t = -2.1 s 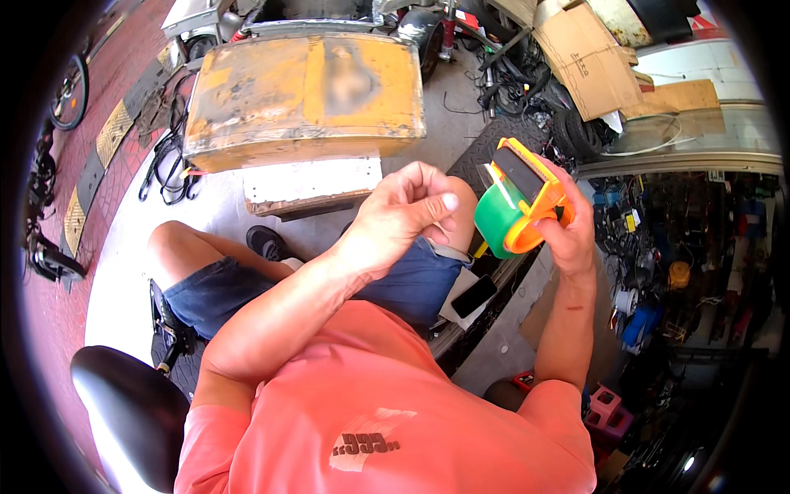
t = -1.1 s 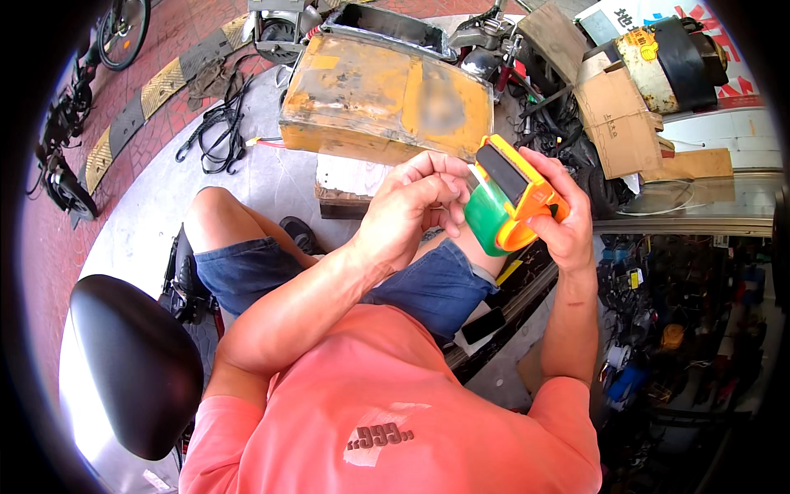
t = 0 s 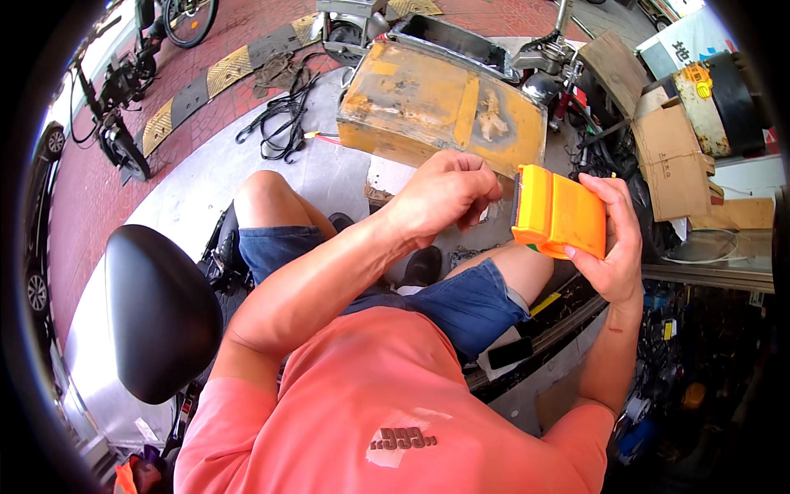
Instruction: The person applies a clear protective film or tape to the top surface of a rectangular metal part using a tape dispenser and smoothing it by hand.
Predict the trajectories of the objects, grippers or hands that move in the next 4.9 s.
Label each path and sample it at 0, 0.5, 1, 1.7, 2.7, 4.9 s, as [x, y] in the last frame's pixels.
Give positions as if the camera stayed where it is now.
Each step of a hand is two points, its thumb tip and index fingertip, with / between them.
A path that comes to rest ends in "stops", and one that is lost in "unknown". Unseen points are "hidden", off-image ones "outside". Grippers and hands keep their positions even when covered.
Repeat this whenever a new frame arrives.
orange tape dispenser with green roll: [559, 215] [551, 143] [554, 171] [566, 173] [585, 175] [581, 178]
strip of clear tape: [502, 210] [493, 89] [427, 127] [440, 113] [439, 124] [445, 121]
left hand: [495, 185]/[492, 198] [458, 69]/[444, 82] [349, 93]/[339, 103] [350, 73]/[337, 86] [345, 92]/[332, 100] [337, 87]/[344, 81]
right hand: [575, 245]/[583, 179] [575, 180]/[583, 109] [575, 204]/[576, 137] [583, 207]/[587, 139] [609, 203]/[604, 145] [605, 201]/[600, 148]

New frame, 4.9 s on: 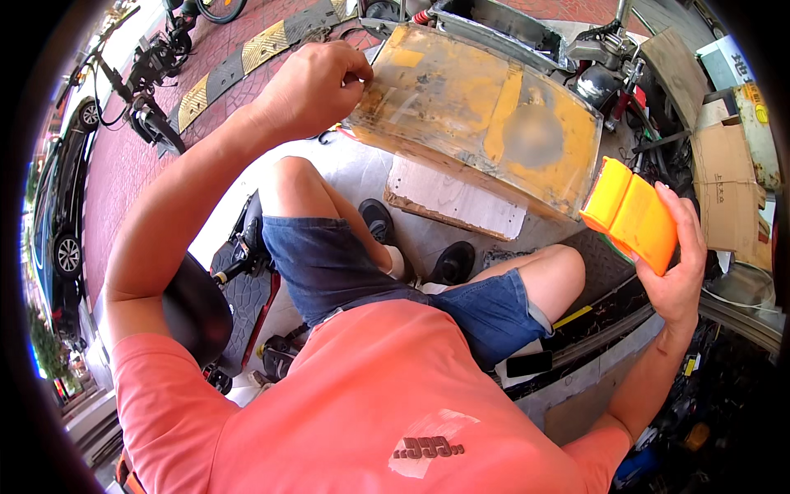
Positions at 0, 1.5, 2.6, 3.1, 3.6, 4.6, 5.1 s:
orange tape dispenser with green roll: [632, 216] [664, 165] [638, 212] [633, 208] [631, 205] [624, 203] [624, 204]
strip of clear tape: [475, 130] [472, 77] [466, 136] stops
left hand: [352, 80]/[364, 72] [339, 48]/[338, 59] [368, 80]/[359, 88] stops
right hand: [653, 248]/[660, 187] [687, 218]/[700, 134] [658, 248]/[668, 180] [653, 242]/[660, 176] [651, 239]/[656, 174] [644, 239]/[650, 176] [643, 237]/[650, 174]

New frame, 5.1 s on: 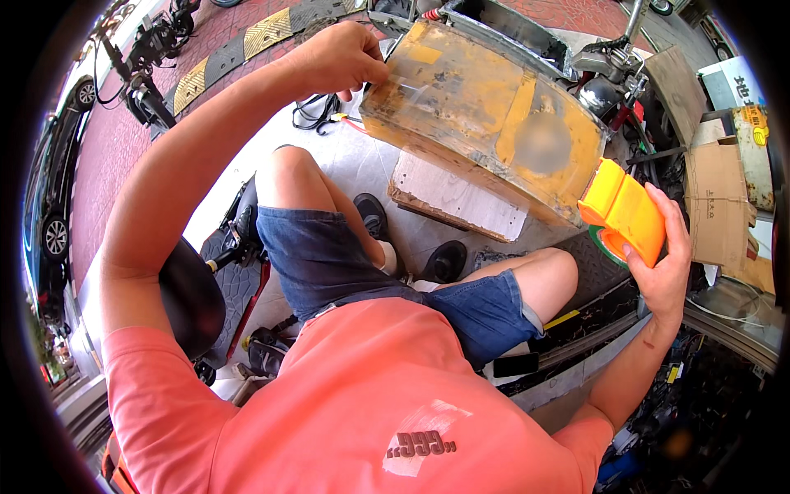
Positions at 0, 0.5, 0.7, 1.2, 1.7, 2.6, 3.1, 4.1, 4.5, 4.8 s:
orange tape dispenser with green roll: [623, 214] [622, 214] [620, 217] [623, 214] [620, 210] [629, 229] [620, 228] stops
strip of clear tape: [479, 131] [479, 129] [479, 129] [480, 128] [482, 134] [470, 155] [469, 161] [471, 152] stops
left hand: [381, 73]/[371, 77] [378, 74]/[370, 75] [375, 75]/[368, 75] [385, 71]/[378, 43] [423, 165]/[404, 88] [394, 155]/[405, 92] [399, 165]/[430, 102] [448, 161]/[401, 85] [478, 186]/[443, 108] [446, 134]/[379, 70]
right hand: [639, 246]/[651, 187] [637, 248]/[650, 189] [634, 248]/[648, 191] [634, 244]/[650, 187] [636, 242]/[647, 185] [642, 258]/[651, 210] stops

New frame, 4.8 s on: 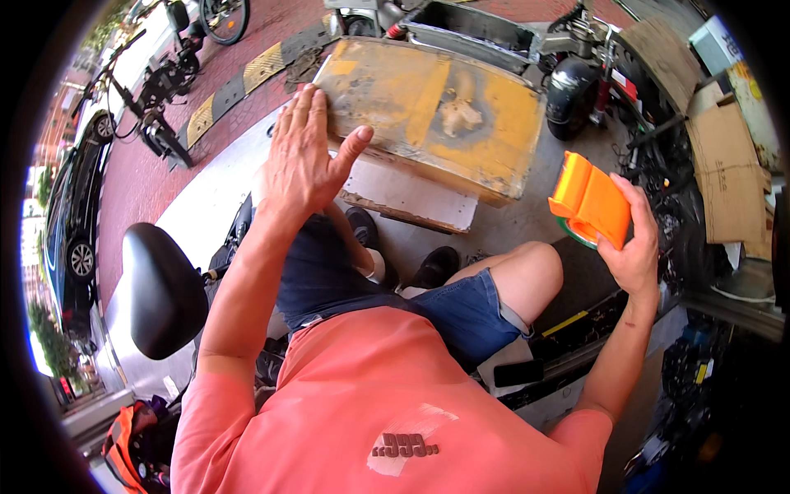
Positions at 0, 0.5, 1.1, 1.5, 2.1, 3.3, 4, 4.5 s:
orange tape dispenser with green roll: [591, 203] [590, 202] [595, 200] [595, 200] [586, 189] [648, 297] [597, 381] [603, 371]
left hand: [369, 131]/[315, 89] [510, 241]/[522, 160] [559, 289]/[562, 261] [557, 197]/[588, 210] [544, 188]/[577, 196] [589, 326]/[599, 299] [510, 236]/[521, 225] [573, 384]/[589, 375]
right hand: [612, 231]/[619, 177] [607, 232]/[614, 178] [620, 227]/[613, 166] [618, 228]/[614, 167] [615, 217]/[596, 152] [649, 317]/[673, 280] [589, 393]/[602, 380] [604, 380]/[609, 361]

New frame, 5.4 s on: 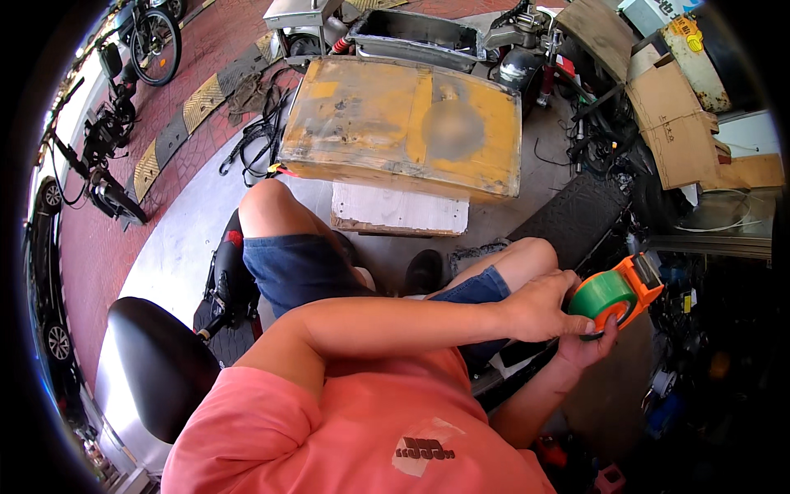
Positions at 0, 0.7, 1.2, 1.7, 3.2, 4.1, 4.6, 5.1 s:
orange tape dispenser with green roll: [615, 294] [586, 251] [588, 187] [589, 196] [614, 305] [537, 393] [486, 394] [507, 397]
left hand: [591, 332]/[580, 294] [518, 301]/[530, 259] [427, 224]/[442, 155] [472, 221]/[483, 164] [544, 293]/[534, 296] [444, 141]/[428, 183] [382, 56]/[362, 98] [382, 77]/[380, 111]
right hand: [617, 320]/[611, 288] [602, 294]/[597, 254] [592, 250]/[583, 214] [589, 248]/[584, 208] [565, 307]/[564, 296] [523, 395]/[525, 395] [478, 398]/[477, 403] [510, 340]/[524, 363]

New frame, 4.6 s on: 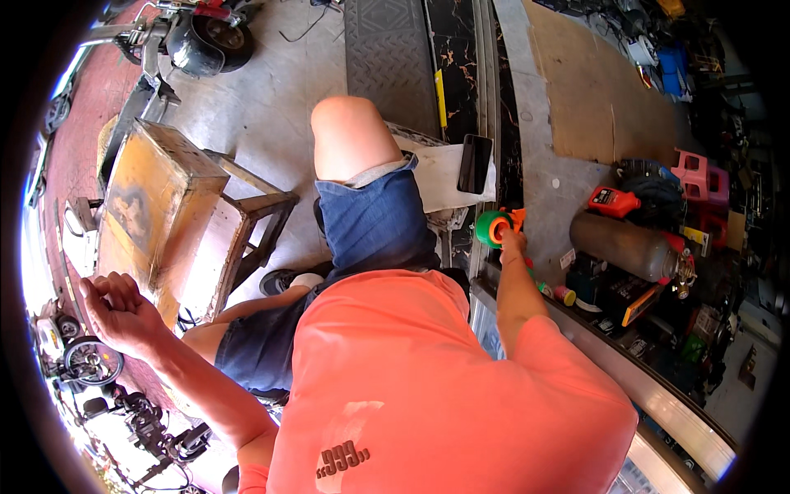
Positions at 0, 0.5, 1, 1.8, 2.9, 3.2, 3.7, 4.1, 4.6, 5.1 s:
left hand: [82, 282]/[106, 303] [96, 279]/[118, 284] [103, 285]/[121, 287] [106, 286]/[121, 282] [102, 273]/[117, 276] stops
right hand: [506, 229]/[512, 232] [462, 167]/[497, 167] [460, 165]/[495, 164] [481, 177]/[495, 171] [471, 173]/[483, 179] [480, 155]/[489, 174] [478, 162]/[482, 177] [474, 161]/[484, 176] [483, 159]/[482, 176] [469, 173]/[481, 181]

